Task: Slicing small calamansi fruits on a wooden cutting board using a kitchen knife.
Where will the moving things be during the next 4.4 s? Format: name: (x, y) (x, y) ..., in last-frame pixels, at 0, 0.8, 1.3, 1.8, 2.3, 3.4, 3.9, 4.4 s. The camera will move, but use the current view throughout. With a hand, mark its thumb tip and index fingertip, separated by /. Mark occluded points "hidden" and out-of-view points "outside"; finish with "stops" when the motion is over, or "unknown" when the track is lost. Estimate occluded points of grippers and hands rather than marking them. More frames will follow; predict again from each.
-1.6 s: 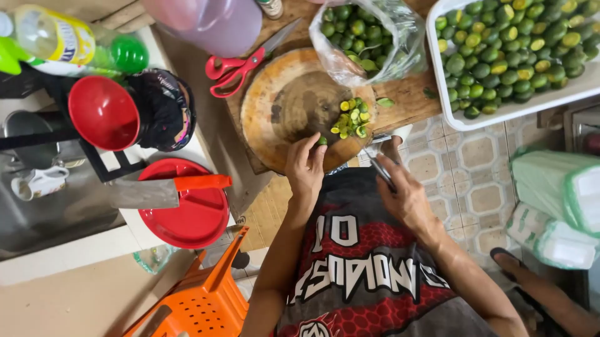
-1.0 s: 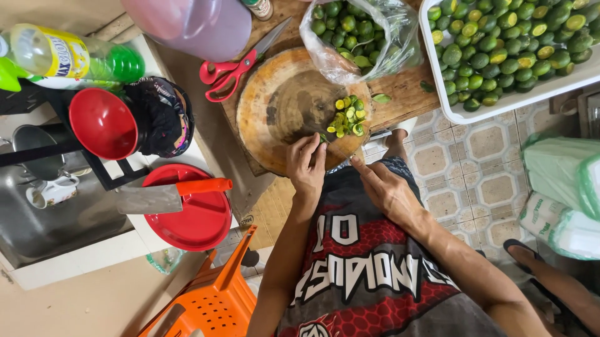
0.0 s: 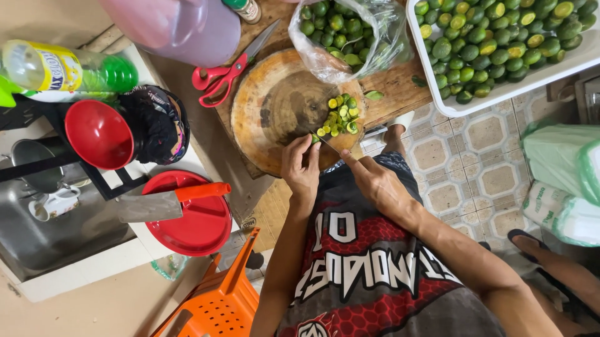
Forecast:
small kitchen knife with dark handle: (339, 154) (466, 160) (440, 153) (374, 161) (336, 162) (327, 157) (374, 155) (449, 161)
small green calamansi: hidden hidden hidden (308, 148) (306, 145) (305, 147) (317, 138) hidden
left hand: (318, 142)/(311, 134) (475, 80)/(490, 53) (367, 30)/(359, 15) (309, 152)/(305, 143) (308, 147)/(303, 141) (306, 148)/(304, 144) (319, 144)/(311, 136) (393, 75)/(405, 59)
right hand: (360, 171)/(346, 153) (459, 182)/(481, 158) (435, 174)/(449, 152) (378, 176)/(374, 158) (352, 176)/(338, 161) (348, 173)/(332, 157) (380, 178)/(379, 154) (444, 184)/(463, 162)

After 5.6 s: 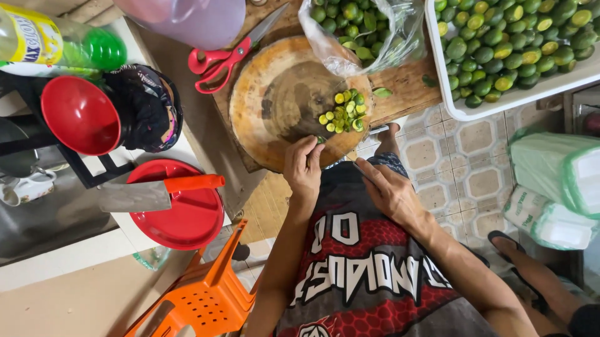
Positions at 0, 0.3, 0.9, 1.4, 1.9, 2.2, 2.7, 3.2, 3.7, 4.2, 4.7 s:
small kitchen knife with dark handle: (354, 162) (348, 160) (344, 157) (366, 167) (466, 165) (448, 163) (425, 156) (347, 162) (341, 162) (324, 151) (329, 151)
small green calamansi: hidden hidden hidden hidden hidden hidden (336, 118) (307, 144) (309, 139) stops
left hand: (323, 143)/(316, 138) (323, 141)/(318, 137) (322, 141)/(319, 140) (314, 143)/(310, 138) (484, 97)/(490, 80) (360, 25)/(363, 2) (339, 124)/(336, 103) (310, 147)/(304, 139) (313, 144)/(306, 139) stops
right hand: (369, 179)/(358, 161) (364, 177)/(353, 161) (366, 176)/(351, 157) (375, 184)/(365, 165) (456, 188)/(479, 167) (443, 183)/(458, 161) (420, 174)/(432, 154) (360, 179)/(355, 162) (355, 175)/(345, 159) (344, 164)/(330, 149) (347, 165)/(335, 150)

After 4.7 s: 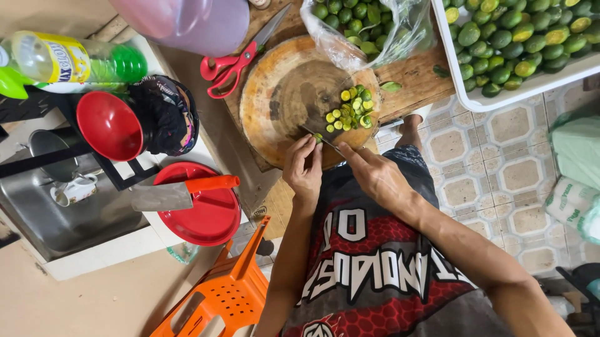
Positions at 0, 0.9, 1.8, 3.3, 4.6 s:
small kitchen knife with dark handle: (336, 148) (467, 155) (444, 146) (350, 157) (358, 146)
left hand: (319, 141)/(315, 139) (497, 88)/(502, 66) (362, 5)/outside (323, 141)/(318, 135) (326, 150)/(320, 143)
right hand: (354, 162)/(341, 147) (457, 178)/(477, 157) (442, 170)/(454, 149) (371, 177)/(354, 158) (363, 163)/(356, 143)

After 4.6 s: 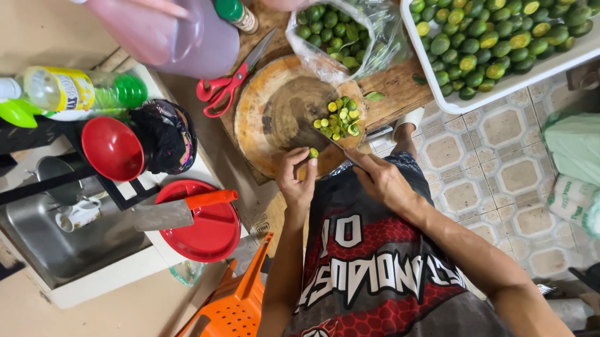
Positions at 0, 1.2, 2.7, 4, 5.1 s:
small kitchen knife with dark handle: (344, 151) (438, 140) (374, 151) (347, 156) (483, 143)
small green calamansi: hidden hidden (305, 149) (320, 142) hidden
left hand: (314, 157)/(308, 150) (329, 33)/(335, 11) (311, 154)/(303, 141) (326, 147)/(317, 140) (556, 22)/outside
right hand: (350, 167)/(342, 148) (435, 164)/(452, 140) (379, 169)/(380, 147) (368, 174)/(351, 157) (472, 168)/(493, 148)

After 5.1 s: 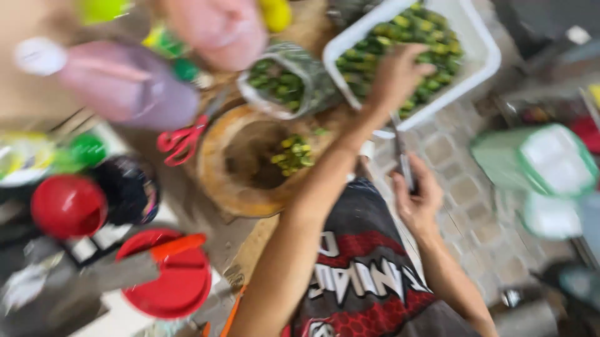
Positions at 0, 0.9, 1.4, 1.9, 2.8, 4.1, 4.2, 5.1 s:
small kitchen knife with dark handle: (401, 155) (364, 155) (314, 185) (300, 191) (293, 190) (335, 181) (359, 176) (367, 166)
small green calamansi: hidden (268, 112) (268, 186) (269, 181) (266, 180) (303, 152) (348, 124) hidden
left hand: (431, 67)/(426, 48) (272, 116)/(268, 105) (269, 190)/(265, 177) (272, 184)/(264, 179) (272, 183)/(263, 178) (309, 155)/(301, 147) (354, 128)/(347, 114) (273, 93)/(264, 80)
right hand: (398, 176)/(409, 158) (367, 173)/(372, 153) (325, 200)/(319, 184) (312, 203)/(300, 191) (314, 201)/(296, 190) (340, 197)/(340, 180) (360, 195)/(366, 175) (371, 182)/(376, 165)

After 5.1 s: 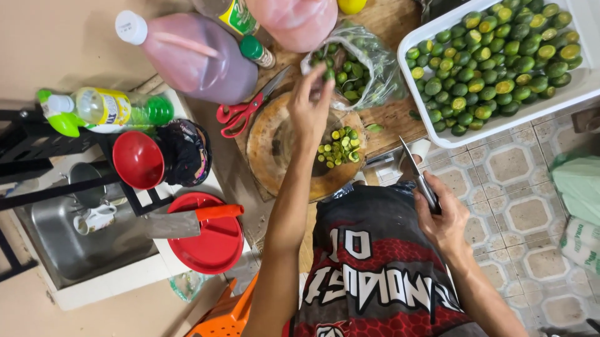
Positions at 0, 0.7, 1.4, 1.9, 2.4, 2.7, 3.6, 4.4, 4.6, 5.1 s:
small kitchen knife with dark handle: (419, 175) (333, 187) (330, 185) (325, 180) (357, 188) (429, 188) (402, 184) (335, 192) (334, 191) (328, 184)
small green calamansi: (328, 74) (305, 171) (306, 168) (305, 169) (313, 171) hidden hidden hidden hidden hidden
small green calamansi: hidden hidden hidden hidden hidden hidden (312, 157) (309, 174) stops
left hand: (331, 81)/(324, 67) (308, 173)/(303, 168) (307, 170)/(302, 165) (308, 170)/(303, 167) (313, 175)/(307, 167) (439, 126)/(434, 107) (318, 163)/(309, 149) (312, 177)/(308, 173) stops
right hand: (420, 193)/(429, 176) (350, 203)/(339, 190) (348, 199)/(332, 184) (344, 193)/(328, 179) (362, 206)/(355, 185) (422, 209)/(438, 189) (400, 201)/(408, 180) (352, 205)/(340, 191) (354, 205)/(339, 189) (347, 199)/(333, 183)

